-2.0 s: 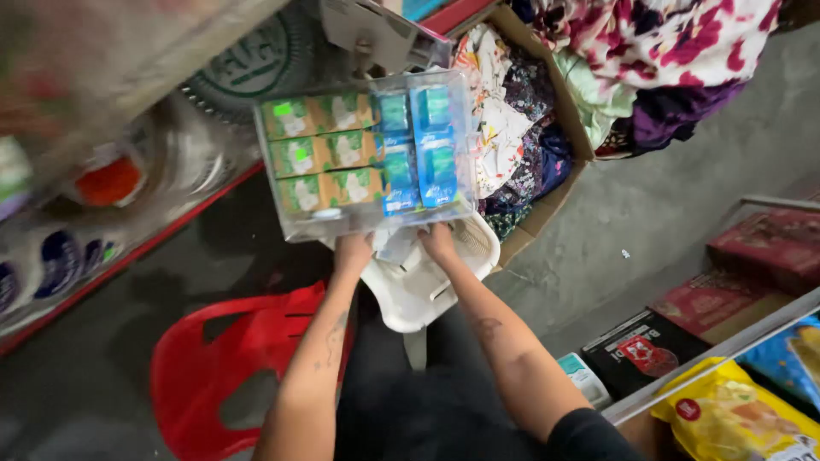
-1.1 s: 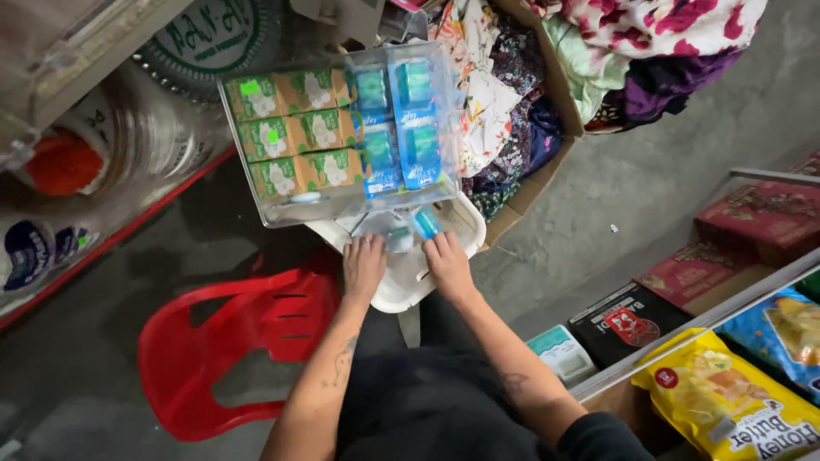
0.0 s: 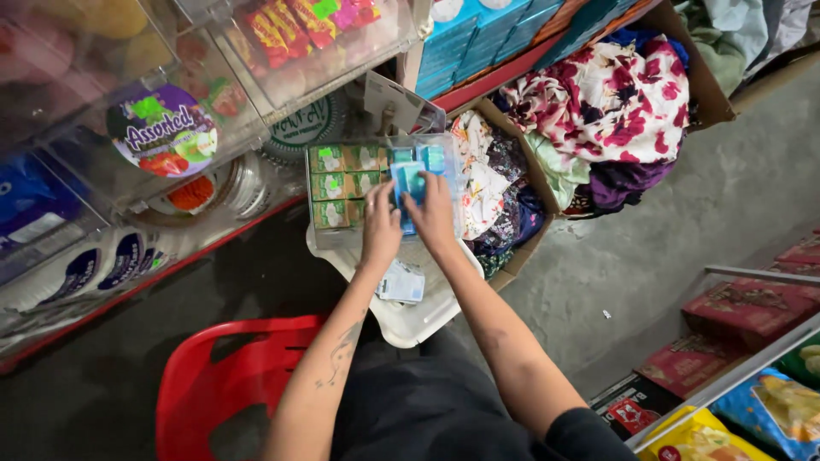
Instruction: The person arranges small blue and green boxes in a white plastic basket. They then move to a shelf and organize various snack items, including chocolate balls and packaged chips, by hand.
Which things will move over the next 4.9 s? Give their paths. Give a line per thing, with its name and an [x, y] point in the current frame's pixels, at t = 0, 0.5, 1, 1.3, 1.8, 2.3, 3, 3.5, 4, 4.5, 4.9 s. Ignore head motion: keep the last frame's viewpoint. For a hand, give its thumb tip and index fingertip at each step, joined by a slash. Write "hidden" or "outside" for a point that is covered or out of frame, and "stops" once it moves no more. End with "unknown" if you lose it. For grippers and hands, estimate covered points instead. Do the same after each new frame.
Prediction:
blue dental floss pack: [409, 183] [406, 168] [392, 161] stops
blue dental floss pack: [402, 284] [402, 284] [402, 284] [392, 295] [384, 284] [383, 286] [397, 193] [397, 191] [391, 176] [397, 171] [412, 185]
left hand: [400, 212]/[390, 181] [392, 222]/[399, 181] [405, 233]/[398, 231] [380, 306]/[377, 304] [375, 300]/[380, 303] [378, 301]/[384, 289] [396, 223]/[391, 213] [404, 226]/[383, 208] [390, 211]/[404, 187] [393, 215]/[404, 184] [395, 265]/[399, 251]
right hand: [404, 195]/[419, 172] [409, 184]/[417, 158] [424, 207]/[428, 209] [407, 303]/[405, 301] [406, 316]/[401, 298] [425, 317]/[411, 298] [408, 188]/[414, 169] [408, 189]/[409, 168] [429, 197]/[426, 180] [423, 207]/[421, 189] [431, 274]/[418, 269]

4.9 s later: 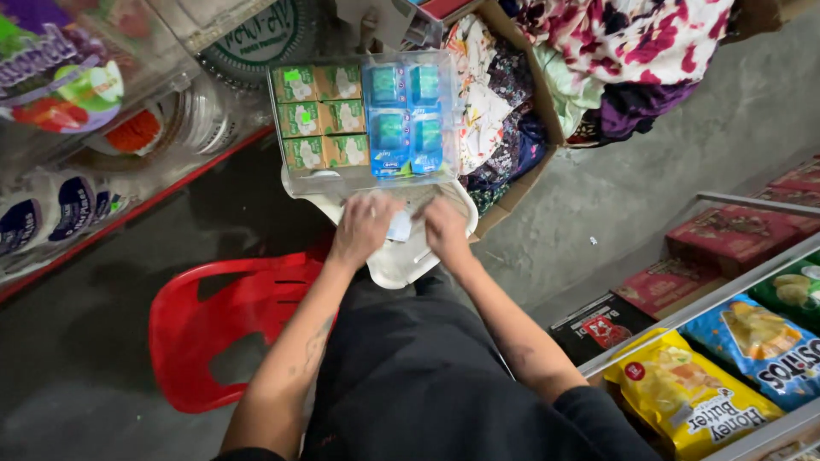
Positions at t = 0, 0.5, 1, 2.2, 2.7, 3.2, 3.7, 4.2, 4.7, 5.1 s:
blue dental floss pack: [398, 227] [394, 246] [396, 255] [426, 166] [418, 161] [431, 155] stops
blue dental floss pack: hidden hidden hidden [406, 223] [406, 223] [406, 223] [393, 239] [408, 232] [414, 182] [422, 119]
left hand: [391, 214]/[396, 199] [378, 272]/[377, 259] [378, 246]/[383, 241] [381, 162]/[374, 144] [403, 177]/[403, 152] [399, 224]/[392, 226] [380, 258]/[379, 255] [392, 228]/[400, 227] [416, 172]/[412, 161] [410, 144]/[406, 106]
right hand: [432, 224]/[417, 218] [401, 246]/[393, 230] [414, 295]/[402, 274] [436, 178]/[435, 139] [436, 171]/[426, 141] [417, 235]/[408, 234] [406, 228]/[399, 218] [433, 256]/[426, 246] [425, 199]/[422, 156] [431, 132]/[429, 93]

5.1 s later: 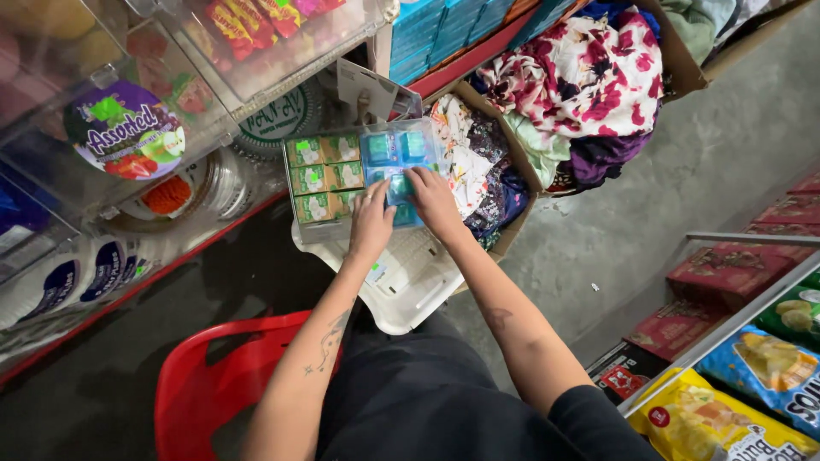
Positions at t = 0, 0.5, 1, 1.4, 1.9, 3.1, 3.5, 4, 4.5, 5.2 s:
clear bin of green and blue packs: [363, 179] [363, 179] [363, 179] [363, 179] [363, 179] [363, 179] [363, 179] [363, 179] [396, 181] [392, 201]
blue dental floss pack: [400, 187] [420, 148] [436, 126] [439, 164] [439, 164] [439, 164] [439, 164] [439, 164] [439, 164] hidden
white-backed pack with green sticker: [386, 273] [386, 273] [386, 273] [386, 273] [386, 294] [385, 239] [394, 224] hidden hidden hidden
left hand: [393, 210]/[387, 180] [412, 205]/[405, 164] [413, 187]/[423, 151] [402, 285]/[395, 288] [383, 301]/[380, 290] [371, 249]/[364, 227] [381, 250]/[379, 229] [379, 242]/[375, 218] [346, 262]/[331, 248] [419, 243]/[387, 227]
right hand: [410, 199]/[405, 168] [412, 162]/[428, 151] [427, 159]/[429, 146] [410, 279]/[405, 278] [395, 303]/[392, 293] [422, 221]/[422, 213] [416, 220]/[411, 213] [434, 220]/[420, 202] [473, 173]/[477, 145] [478, 176]/[478, 180]

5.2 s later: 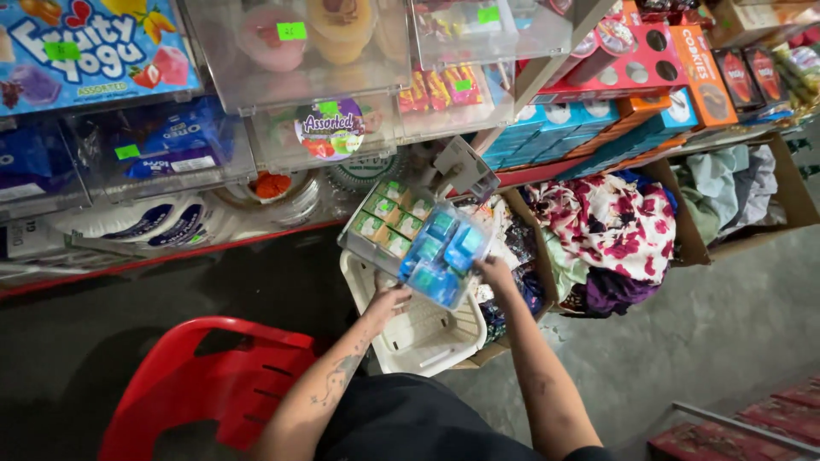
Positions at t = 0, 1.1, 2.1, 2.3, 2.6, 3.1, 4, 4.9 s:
clear bin of green and blue packs: [416, 241] [389, 230] [355, 205] [359, 203] [347, 187] [347, 187] [347, 187] hidden
red plastic chair: [211, 384] [211, 384] [211, 384] [211, 384] [211, 384] [211, 384] outside outside
left hand: [410, 289]/[387, 267] [351, 253]/[344, 223] [340, 223]/[336, 212] [341, 224]/[335, 208] [312, 276]/[307, 259] [261, 331]/[268, 318] outside outside
right hand: [475, 261]/[472, 264] [420, 256]/[416, 257] [382, 199]/[373, 200] [389, 203]/[381, 202] [373, 221]/[373, 240] unknown

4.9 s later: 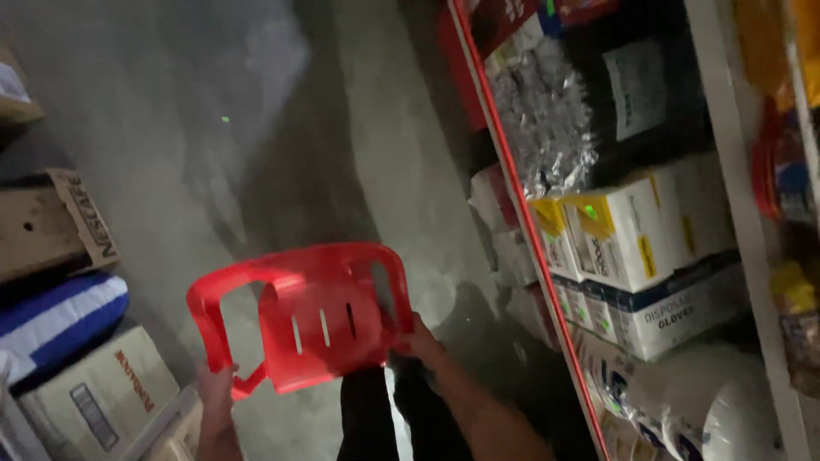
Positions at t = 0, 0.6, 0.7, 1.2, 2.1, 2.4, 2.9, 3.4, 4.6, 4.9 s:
red plastic chair: [305, 318] [279, 232] [276, 233] [202, 238] [140, 334] [110, 381] stops
nearly empty clear plastic box: hidden hidden hidden hidden [547, 212] [547, 212] [547, 212] [547, 212] [515, 199] [519, 204]
left hand: [238, 359]/[224, 357] [204, 289]/[202, 279] [208, 291]/[211, 284] [273, 306]/[277, 296] [335, 246]/[332, 221] [392, 264]/[383, 187] [386, 255]/[379, 199] [393, 339]/[418, 326] [516, 314]/[520, 242] [523, 333]/[550, 286]
right hand: [389, 331]/[394, 309] [359, 258]/[378, 235] [369, 258]/[377, 248] [292, 364]/[296, 361] [463, 276]/[466, 244] [470, 262]/[472, 223] [443, 264]/[445, 227] [584, 247]/[591, 218] [567, 206]/[573, 195] [570, 222]/[576, 209]

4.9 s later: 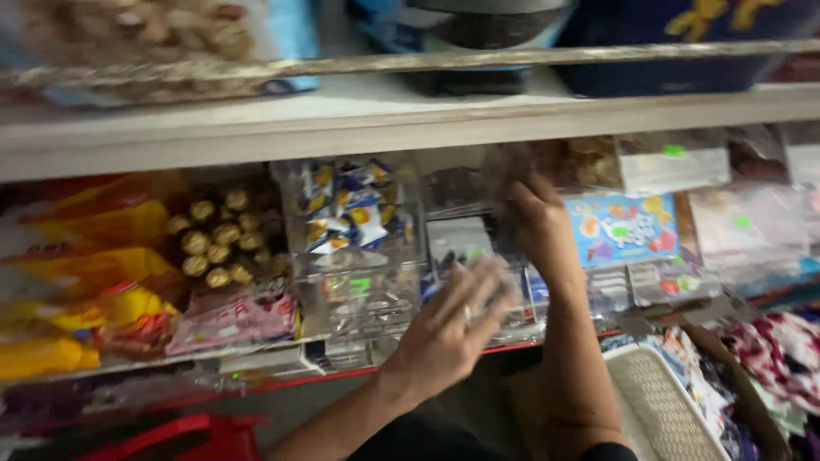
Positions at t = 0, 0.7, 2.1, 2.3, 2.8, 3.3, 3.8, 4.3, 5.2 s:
clear box of gold chocolate balls: [218, 238] [218, 238] [237, 232] [216, 251] [24, 289] outside [8, 273] [27, 272] [27, 272]
clear box of blue and yellow candies: [348, 211] [348, 211] [348, 211] [348, 211] [348, 211] [348, 211] [348, 211] [348, 211] [374, 199]
nearly empty clear plastic box: [459, 205] [479, 205] [479, 205] [479, 205] [479, 205] [479, 205] [479, 205] [479, 205] hidden
left hand: [492, 326]/[504, 281] [160, 264]/[158, 253] [239, 313]/[219, 274] [211, 321]/[193, 282] [34, 395]/outside outside outside outside [323, 282]/[321, 208]
right hand: [507, 209]/[509, 198] [388, 337]/[363, 312] [323, 258]/[316, 246] [315, 273]/[315, 253] [202, 310]/[214, 270] [47, 325]/[52, 288] [93, 303]/[100, 268] [388, 346]/[378, 311] [461, 186]/[462, 163]

